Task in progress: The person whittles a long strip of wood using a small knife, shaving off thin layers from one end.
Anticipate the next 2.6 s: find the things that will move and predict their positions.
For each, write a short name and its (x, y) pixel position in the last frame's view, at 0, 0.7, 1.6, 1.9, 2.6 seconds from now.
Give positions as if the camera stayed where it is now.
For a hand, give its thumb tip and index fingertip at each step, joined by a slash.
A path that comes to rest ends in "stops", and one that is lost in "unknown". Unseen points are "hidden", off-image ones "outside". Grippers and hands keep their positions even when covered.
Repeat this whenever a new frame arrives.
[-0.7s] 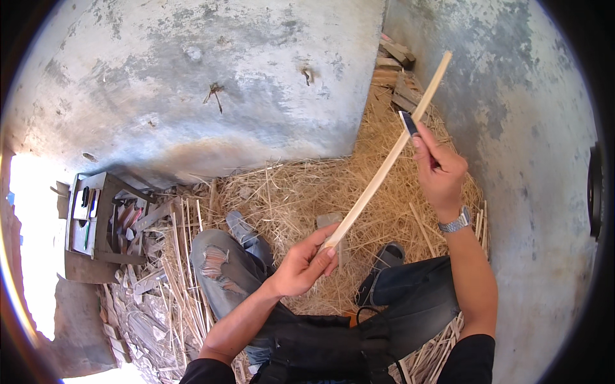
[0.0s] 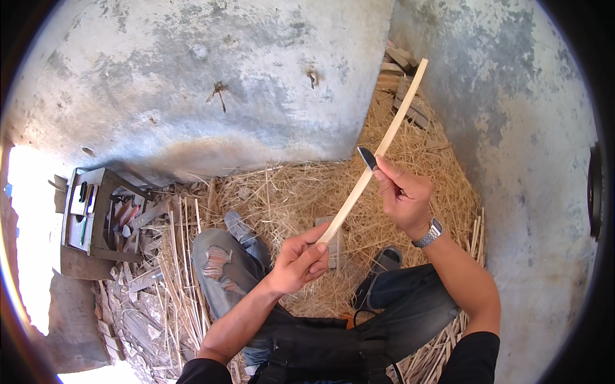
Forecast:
long pale wooden strip: (378, 157) (387, 155) (386, 146) (375, 141) (362, 146)
small knife with pink handle: (376, 169) (401, 149) (349, 214) (390, 183) (383, 209)
left hand: (323, 244)/(338, 221) (326, 242)/(341, 221) (321, 234)/(340, 216) (332, 244)/(332, 211) (319, 230)/(327, 210)
right hand: (381, 171)/(378, 157) (395, 161)/(398, 163) (355, 216)/(354, 214) (371, 192)/(376, 191) (362, 217)/(368, 213)

